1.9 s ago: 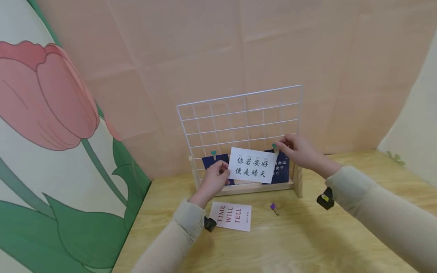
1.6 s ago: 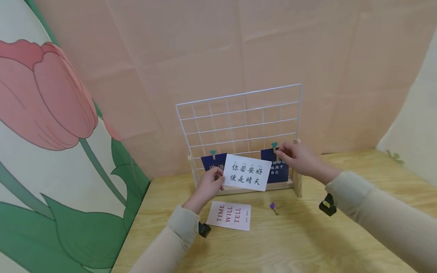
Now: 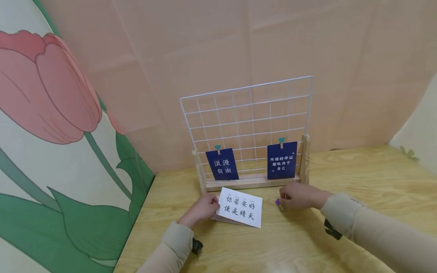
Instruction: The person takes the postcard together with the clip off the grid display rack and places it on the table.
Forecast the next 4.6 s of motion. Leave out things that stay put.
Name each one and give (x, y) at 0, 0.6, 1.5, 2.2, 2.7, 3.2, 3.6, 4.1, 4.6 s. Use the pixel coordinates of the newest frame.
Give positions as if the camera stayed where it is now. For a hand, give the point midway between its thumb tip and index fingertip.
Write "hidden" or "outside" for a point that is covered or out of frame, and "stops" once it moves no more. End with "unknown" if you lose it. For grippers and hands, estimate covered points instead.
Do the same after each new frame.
left hand: (227, 208) (223, 208) (220, 176) (221, 168) (223, 168) (219, 169) stops
right hand: (291, 203) (290, 206) (266, 179) (235, 152) (226, 148) (225, 146) (226, 148) stops

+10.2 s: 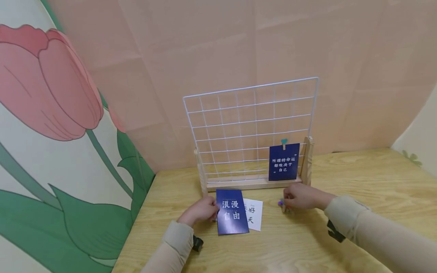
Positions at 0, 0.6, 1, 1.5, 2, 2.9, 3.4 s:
navy postcard with four large characters: (232, 212) (233, 213) (234, 215) (242, 222) stops
left hand: (226, 211) (227, 214) (228, 212) (241, 196) (257, 180) (276, 167) (281, 167)
right hand: (293, 204) (296, 205) (298, 202) (295, 182) (294, 149) (290, 142) (290, 142)

